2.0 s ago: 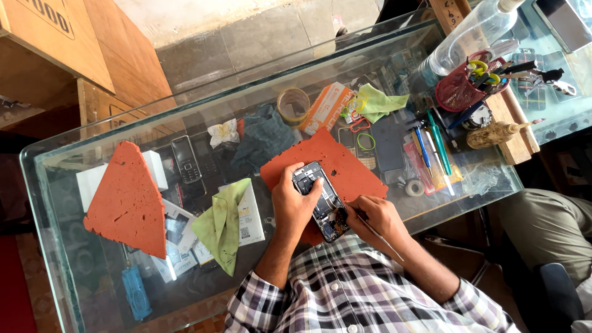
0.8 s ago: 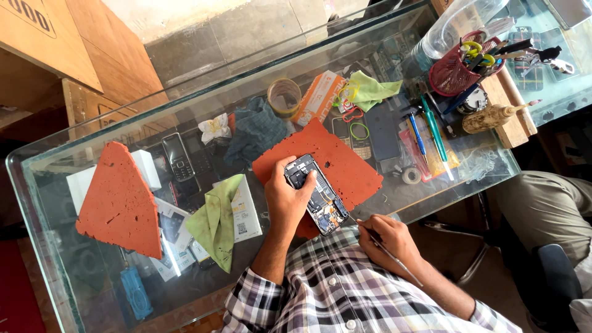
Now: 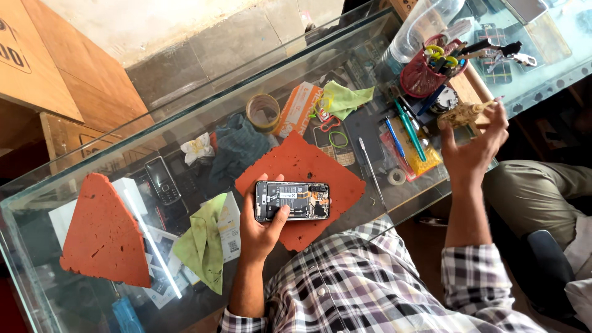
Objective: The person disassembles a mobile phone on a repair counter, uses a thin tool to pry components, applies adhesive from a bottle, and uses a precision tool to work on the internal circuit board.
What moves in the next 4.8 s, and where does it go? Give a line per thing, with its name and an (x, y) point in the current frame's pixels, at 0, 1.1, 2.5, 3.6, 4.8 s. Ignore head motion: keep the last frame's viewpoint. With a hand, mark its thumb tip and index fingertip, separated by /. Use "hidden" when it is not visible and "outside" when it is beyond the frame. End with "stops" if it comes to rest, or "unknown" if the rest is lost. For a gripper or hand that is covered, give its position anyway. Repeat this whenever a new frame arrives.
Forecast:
opened smartphone: (292, 201) (292, 204) (290, 204) (292, 209) (289, 215)
crusty brown adhesive bottle: (462, 115) (364, 199) (378, 228) (455, 127) (455, 127)
left hand: (285, 209)/(266, 178) (287, 213)/(261, 186) (285, 213)/(260, 187) (322, 220)/(288, 176) (321, 224)/(289, 193)
right hand: (445, 129)/(493, 111) (361, 210)/(363, 184) (375, 238)/(374, 212) (406, 156)/(413, 150) (412, 131)/(421, 129)

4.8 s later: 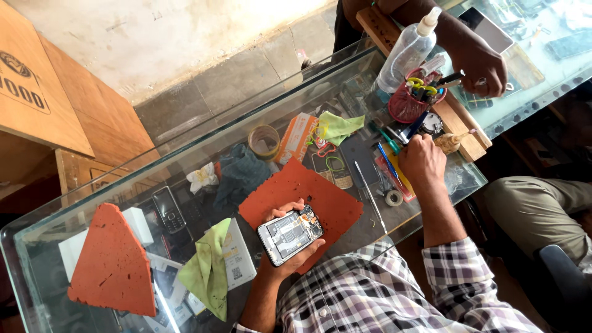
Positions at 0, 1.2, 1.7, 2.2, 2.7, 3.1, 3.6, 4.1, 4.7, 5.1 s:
opened smartphone: (290, 235) (293, 237) (293, 236) (293, 236) (291, 235) (290, 234) (291, 234) (283, 226) (286, 225) (283, 214)
black-handled precision tool: (402, 138) (365, 247) (358, 248) (347, 245) (337, 229) (335, 223) (336, 216) (343, 220) (345, 212) (361, 238)
left hand: (321, 243)/(290, 213) (325, 243)/(303, 215) (325, 242)/(305, 215) (325, 241)/(296, 216) (322, 241)/(292, 212) (322, 240)/(296, 208) (323, 242)/(294, 211) (294, 226)/(271, 205) (295, 225)/(275, 204) (282, 204)/(262, 191)
right hand: (406, 150)/(415, 148) (341, 237)/(341, 233) (337, 239)/(337, 235) (332, 236)/(329, 229) (323, 223)/(322, 214) (319, 216)/(318, 210) (319, 213)/(319, 209) (324, 212)/(327, 211) (320, 208)/(322, 207) (336, 227)/(340, 227)

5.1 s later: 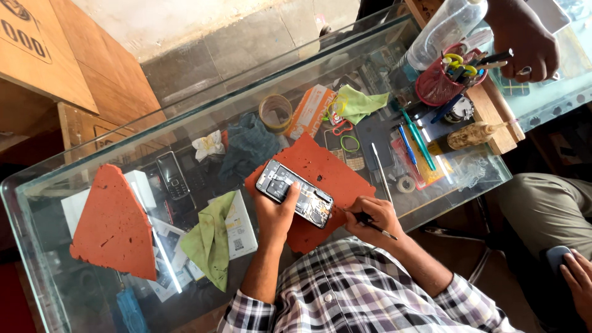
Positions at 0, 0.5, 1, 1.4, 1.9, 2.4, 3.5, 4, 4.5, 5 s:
black-handled precision tool: (374, 225) (366, 219) (353, 214) (352, 215) (351, 210) (329, 188) (362, 187) (356, 188) stops
left hand: (294, 183)/(275, 168) (295, 183)/(264, 166) (294, 181)/(267, 161) (295, 182)/(270, 160) (295, 182)/(269, 160) (297, 182)/(273, 159) (302, 182)/(279, 161) (303, 178)/(283, 157) stops
right hand: (348, 211)/(352, 212) (346, 208)/(348, 207) (335, 208)/(333, 200) (334, 207)/(333, 202) (327, 203)/(333, 200) (309, 183)/(312, 180) (341, 174)/(347, 175) (335, 180)/(341, 180) stops

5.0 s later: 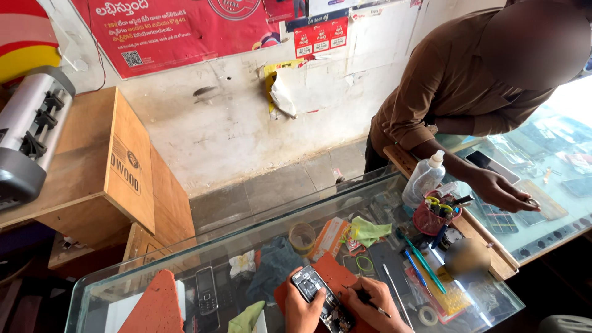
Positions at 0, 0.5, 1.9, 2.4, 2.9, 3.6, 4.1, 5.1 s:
opened smartphone: (322, 302) (324, 305) (313, 311) (309, 310) (317, 307) (324, 319) stops
black-handled precision tool: (371, 302) (372, 306) outside (382, 332) (377, 326) (335, 299) (341, 291) outside
left hand: (322, 290)/(303, 269) (323, 291)/(304, 271) (309, 299)/(284, 283) (307, 297)/(282, 281) (315, 295)/(295, 274) (324, 305)/(308, 283) (325, 302)/(310, 284) (325, 300)/(310, 283)
right hand: (350, 294)/(356, 296) (350, 296)/(356, 298) (363, 324)/(370, 325) (359, 321)/(362, 322) (354, 315)/(356, 314) (312, 293)/(314, 288) (325, 287)/(329, 285) outside

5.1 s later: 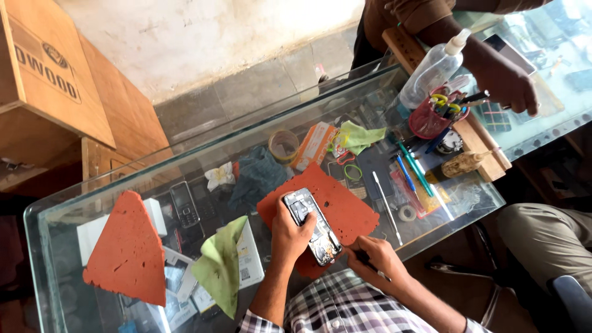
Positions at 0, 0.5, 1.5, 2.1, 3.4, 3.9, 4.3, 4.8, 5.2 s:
black-handled precision tool: (369, 264) (373, 266) (361, 256) (356, 246) (329, 204) (317, 209) (320, 210) (336, 206) (360, 244)
right hand: (348, 254)/(360, 257) (352, 253)/(362, 254) (341, 242)/(346, 242) (338, 236)/(338, 233) (310, 198)/(313, 195) (297, 211)/(291, 200) (299, 208)/(293, 200) (318, 198)/(324, 198) (338, 234)/(346, 235)

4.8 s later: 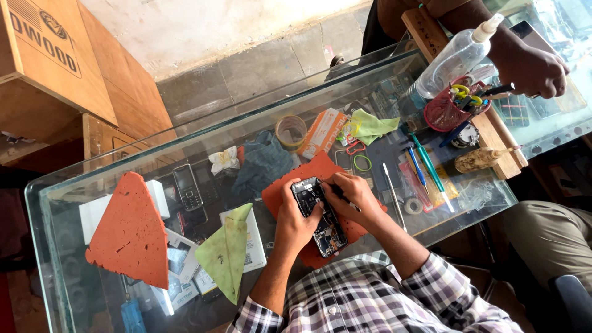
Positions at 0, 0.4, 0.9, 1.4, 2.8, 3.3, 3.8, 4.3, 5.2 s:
opened smartphone: (319, 217) (319, 216) (318, 215) (316, 215) (303, 201) stops
black-handled precision tool: (343, 196) (366, 235) (378, 258) (382, 259) (359, 227) (364, 235) (355, 234) (353, 230) (340, 210)
left hand: (322, 203)/(302, 180) (319, 202)/(300, 180) (318, 201)/(297, 179) (317, 201)/(296, 180) (298, 186)/(276, 169) (301, 186)/(279, 169) (300, 190)/(277, 172) stops
right hand: (325, 188)/(331, 188) (343, 225)/(352, 227) (356, 244)/(354, 241) (358, 243)/(359, 241) (337, 217)/(345, 216) (346, 223)/(351, 223) (337, 222)/(341, 222) (334, 217)/(342, 219) (321, 202)/(324, 199)

